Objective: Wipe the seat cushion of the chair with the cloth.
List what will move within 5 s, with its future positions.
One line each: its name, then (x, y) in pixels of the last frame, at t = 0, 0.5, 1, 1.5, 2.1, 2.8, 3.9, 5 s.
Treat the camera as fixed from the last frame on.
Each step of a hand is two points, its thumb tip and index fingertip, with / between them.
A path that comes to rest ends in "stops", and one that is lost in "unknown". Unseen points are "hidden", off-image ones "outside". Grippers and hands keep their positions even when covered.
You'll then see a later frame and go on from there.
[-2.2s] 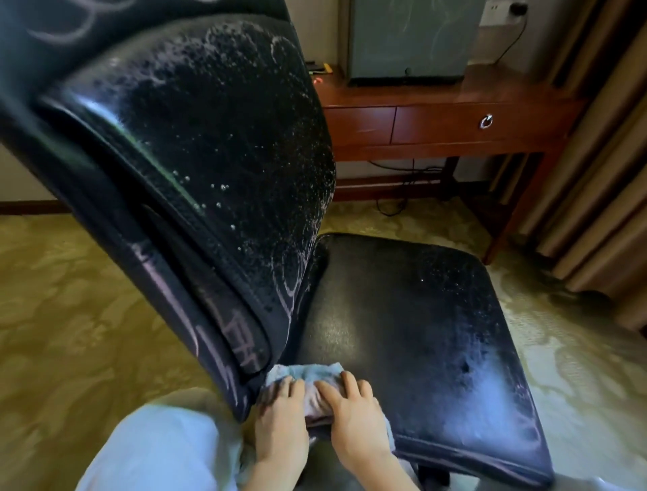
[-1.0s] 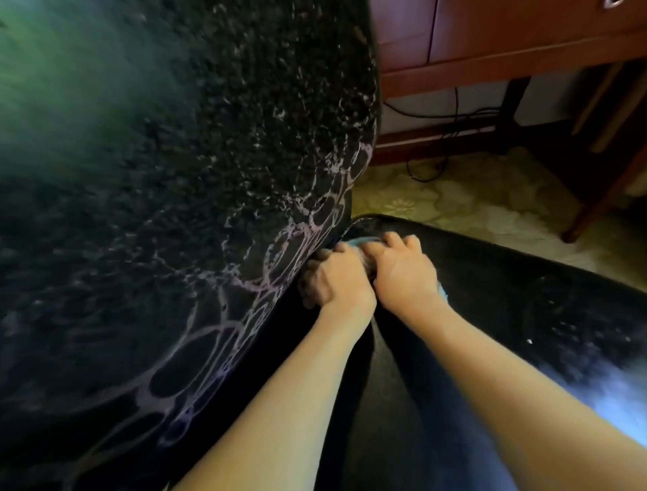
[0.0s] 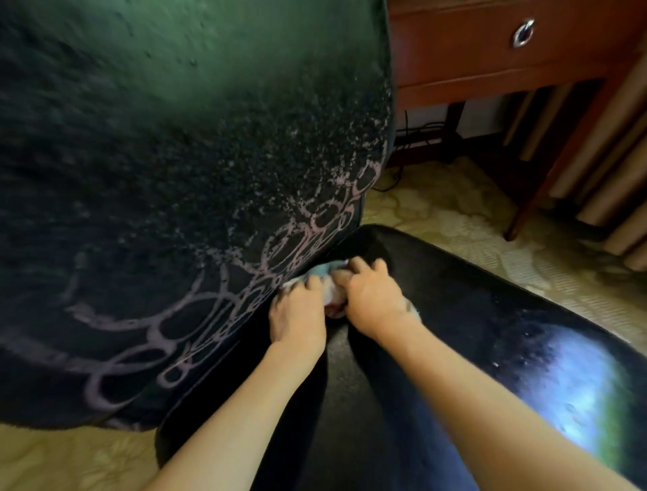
blue and pink cloth: (332, 285) (262, 469) outside (337, 436) (348, 270) (402, 349) outside outside
black leather swivel chair: (354, 334) (323, 333) (311, 324) stops
left hand: (313, 297)/(313, 274) outside/(236, 431) outside (318, 456)/(312, 405) (329, 277)/(324, 257) (385, 355)/(381, 327) outside outside
right hand: (343, 297)/(331, 268) outside/(267, 436) outside (361, 450)/(337, 396) (366, 286)/(352, 252) (435, 374)/(417, 327) outside outside

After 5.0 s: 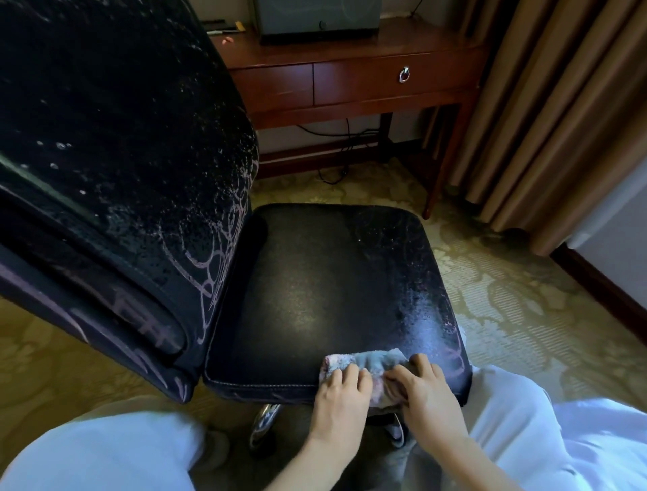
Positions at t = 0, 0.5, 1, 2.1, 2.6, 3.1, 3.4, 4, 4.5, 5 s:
blue and pink cloth: (378, 376) (235, 378) (336, 365) (368, 219) (361, 210) (353, 282) (375, 329) (406, 353) (413, 257) (405, 214)
black leather swivel chair: (278, 268) (278, 268) (278, 268) (278, 268) (278, 268) (278, 268) (278, 268) (278, 268) (273, 270) (284, 253)
left hand: (348, 444)/(358, 405) (202, 434)/(219, 390) (311, 405)/(318, 365) (355, 221)/(355, 210) (346, 209)/(352, 203) (346, 303)/(350, 280) (361, 352)/(366, 330) (379, 400)/(392, 370) (398, 252)/(403, 243) (387, 208)/(393, 200)
right hand: (403, 429)/(386, 387) (256, 410)/(250, 367) (355, 406)/(343, 374) (383, 223)/(374, 209) (380, 216)/(369, 202) (369, 312)/(362, 290) (403, 350)/(385, 337) (438, 365)/(417, 339) (432, 270)/(420, 251) (418, 230)/(413, 208)

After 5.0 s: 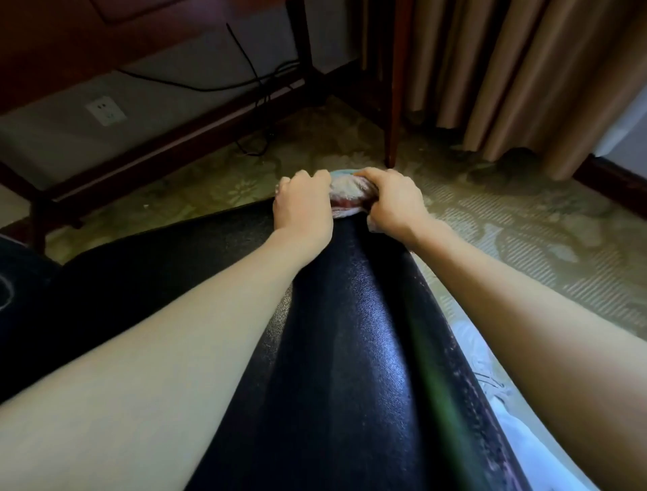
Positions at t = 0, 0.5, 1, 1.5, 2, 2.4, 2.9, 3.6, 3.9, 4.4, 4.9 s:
blue and pink cloth: (346, 192) (360, 343) outside outside outside (492, 481) (481, 415) outside outside outside outside
black leather swivel chair: (167, 314) (127, 357) (89, 436) (76, 469) (76, 469) (109, 421) (128, 391) (149, 356) (149, 331) stops
left hand: (308, 193)/(316, 172) (323, 346)/(340, 317) outside outside outside outside/(462, 451) (439, 430)/(447, 393) outside outside outside outside
right hand: (377, 217)/(358, 174) (415, 365)/(372, 324) outside outside outside outside/(497, 445) (539, 445)/(482, 382) outside outside outside outside

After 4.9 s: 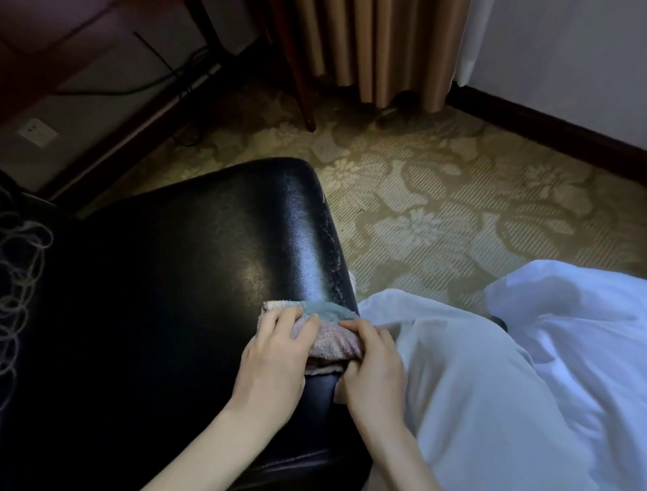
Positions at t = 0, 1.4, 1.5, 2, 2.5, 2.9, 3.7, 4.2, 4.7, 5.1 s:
blue and pink cloth: (326, 335) (288, 192) (279, 215) (219, 417) (217, 433) (238, 348) (264, 322) outside (260, 404) (352, 260)
black leather swivel chair: (121, 309) (121, 309) (121, 309) (142, 296) (146, 300) (141, 309) (126, 341) (128, 346) (111, 342) (111, 342)
left hand: (290, 370)/(311, 328) (264, 195)/(272, 179) (254, 228)/(264, 208) (202, 469)/(205, 416) outside/(205, 436) (222, 397)/(221, 360) (243, 335)/(247, 323) outside (232, 448)/(239, 410) (325, 270)/(333, 249)
right hand: (362, 367)/(337, 327) (318, 207)/(296, 184) (310, 226)/(286, 207) (241, 439)/(232, 425) (253, 450)/(236, 427) (267, 345)/(252, 334) (296, 314)/(276, 291) outside (305, 422)/(272, 385) (386, 281)/(367, 242)

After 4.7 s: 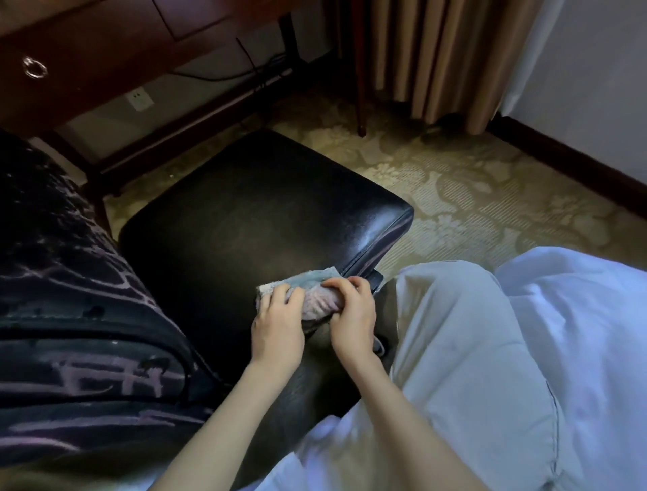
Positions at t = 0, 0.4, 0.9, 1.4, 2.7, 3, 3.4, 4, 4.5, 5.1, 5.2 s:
blue and pink cloth: (313, 297) (394, 216) (381, 224) (293, 317) (352, 258) (280, 328) (232, 384) (306, 353) (237, 391) (272, 375) (244, 391)
black leather swivel chair: (197, 258) (197, 258) (197, 258) (197, 258) (197, 258) (201, 248) (201, 260) (205, 268) (198, 265) (186, 274) (186, 274)
left hand: (290, 320)/(298, 298) (374, 217)/(381, 205) (359, 229)/(373, 213) (261, 341)/(279, 319) (332, 279)/(340, 255) (267, 364)/(272, 329) (220, 429)/(222, 398) (302, 392)/(297, 360) (218, 414)/(225, 393) (254, 399)/(261, 378) (225, 422)/(231, 395)
right hand: (343, 317)/(324, 286) (417, 237)/(407, 207) (401, 250)/(395, 215) (312, 352)/(303, 308) (367, 283)/(359, 252) (298, 341)/(286, 320) (230, 396)/(225, 383) (326, 360)/(311, 339) (264, 397)/(246, 373) (299, 381)/(282, 356) (269, 394)/(254, 368)

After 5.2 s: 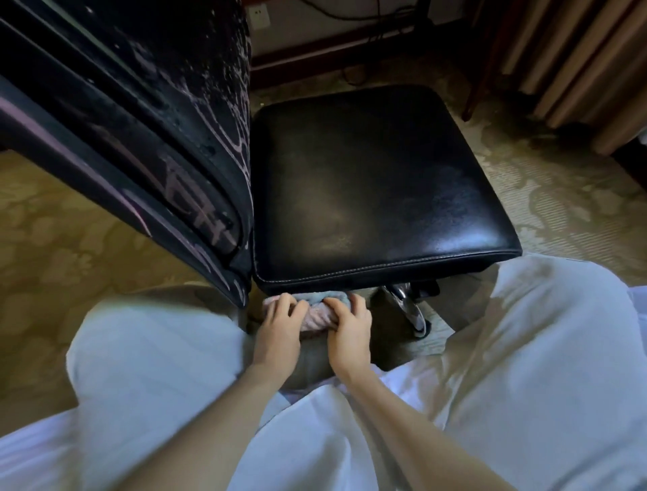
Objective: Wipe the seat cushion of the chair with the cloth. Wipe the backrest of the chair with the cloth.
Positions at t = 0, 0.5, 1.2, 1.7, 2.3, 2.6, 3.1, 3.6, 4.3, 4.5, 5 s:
blue and pink cloth: (315, 312) (346, 303) (392, 262) (312, 277) (415, 249) (361, 260) (326, 261) (370, 255) (288, 177) (184, 88) outside
left hand: (291, 331)/(304, 311) (324, 311)/(332, 301) (378, 269)/(387, 239) (284, 304)/(301, 272) (385, 264)/(405, 236) (330, 282)/(347, 254) (295, 285)/(315, 251) (343, 263)/(358, 226) (198, 207)/(236, 155) (40, 131)/(71, 26) outside
right hand: (339, 322)/(330, 295) (369, 321)/(358, 288) (406, 289)/(401, 256) (339, 294)/(327, 264) (443, 263)/(432, 234) (388, 279)/(378, 249) (356, 273)/(342, 245) (400, 263)/(382, 235) (329, 210)/(326, 142) (247, 138)/(234, 20) (134, 53)/outside

